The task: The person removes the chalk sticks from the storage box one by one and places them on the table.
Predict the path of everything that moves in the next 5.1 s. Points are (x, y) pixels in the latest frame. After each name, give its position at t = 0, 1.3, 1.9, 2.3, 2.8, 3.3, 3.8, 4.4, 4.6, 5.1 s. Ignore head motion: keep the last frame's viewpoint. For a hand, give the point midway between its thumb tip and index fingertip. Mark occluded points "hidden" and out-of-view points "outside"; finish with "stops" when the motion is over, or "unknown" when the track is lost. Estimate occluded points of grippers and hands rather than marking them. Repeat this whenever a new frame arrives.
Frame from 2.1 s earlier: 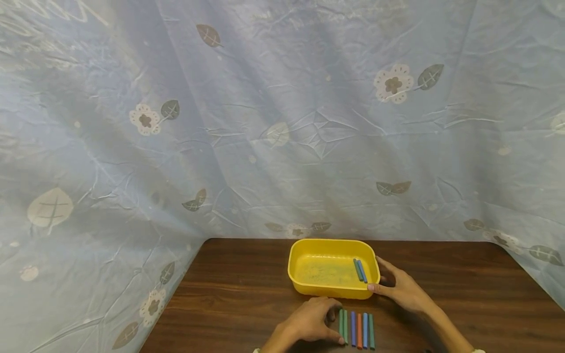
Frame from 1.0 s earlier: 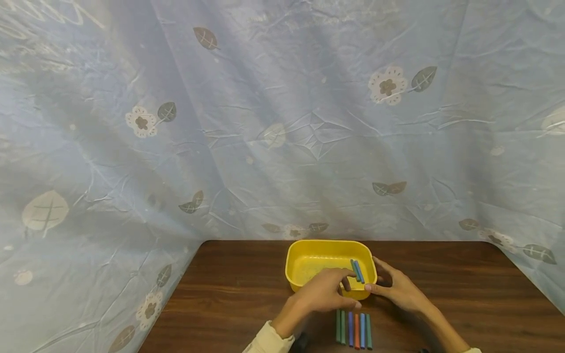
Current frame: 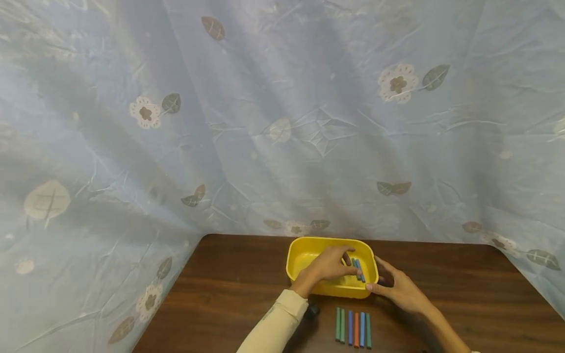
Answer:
teal-green chalk stick: (356, 267) (356, 267) (356, 267) (356, 269) (356, 269) (354, 265) (353, 261) (345, 259) (345, 262) (341, 272)
left hand: (357, 260) (355, 265) (356, 274) (356, 271) (357, 271) (356, 266) (355, 261) (347, 259) (346, 262) (343, 272)

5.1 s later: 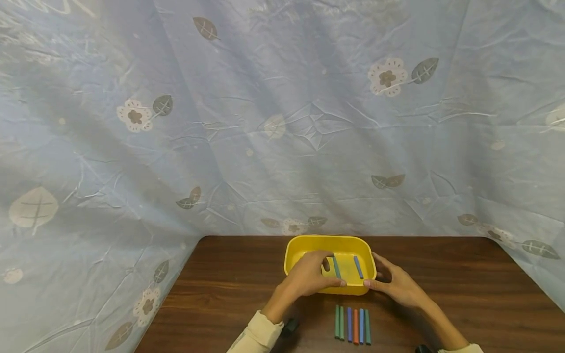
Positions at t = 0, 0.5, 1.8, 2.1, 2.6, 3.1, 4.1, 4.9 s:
teal-green chalk stick: (336, 268) (334, 279) (328, 300) (328, 303) (327, 306) (328, 310) stops
left hand: (339, 268) (336, 279) (332, 301) (330, 304) (329, 307) (330, 310) stops

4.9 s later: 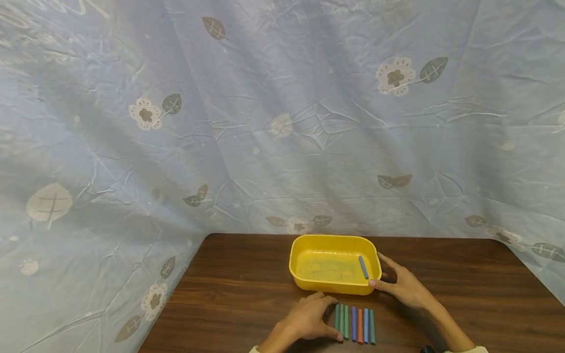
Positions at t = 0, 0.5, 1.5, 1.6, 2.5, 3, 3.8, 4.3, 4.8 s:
left hand: (340, 318) (339, 315) (345, 297) (346, 293) (354, 262) (354, 253) (362, 259) (362, 271) (361, 272)

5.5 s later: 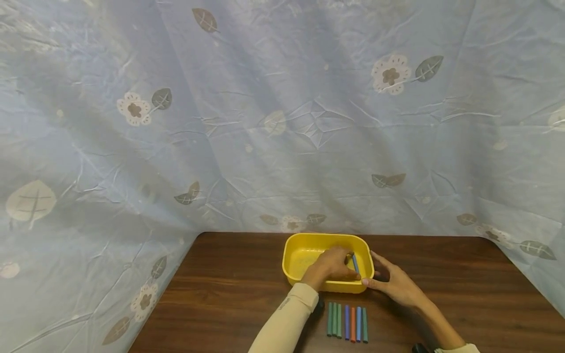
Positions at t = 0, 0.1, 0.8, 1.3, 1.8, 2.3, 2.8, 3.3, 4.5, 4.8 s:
blue chalk stick: (356, 265) (356, 265) (356, 264) (356, 264) (355, 261) (347, 255) (342, 256) (335, 269) (325, 306) (326, 310)
left hand: (354, 269) (354, 269) (354, 269) (355, 266) (355, 263) (348, 257) (342, 256) (334, 269) (326, 305) (326, 309)

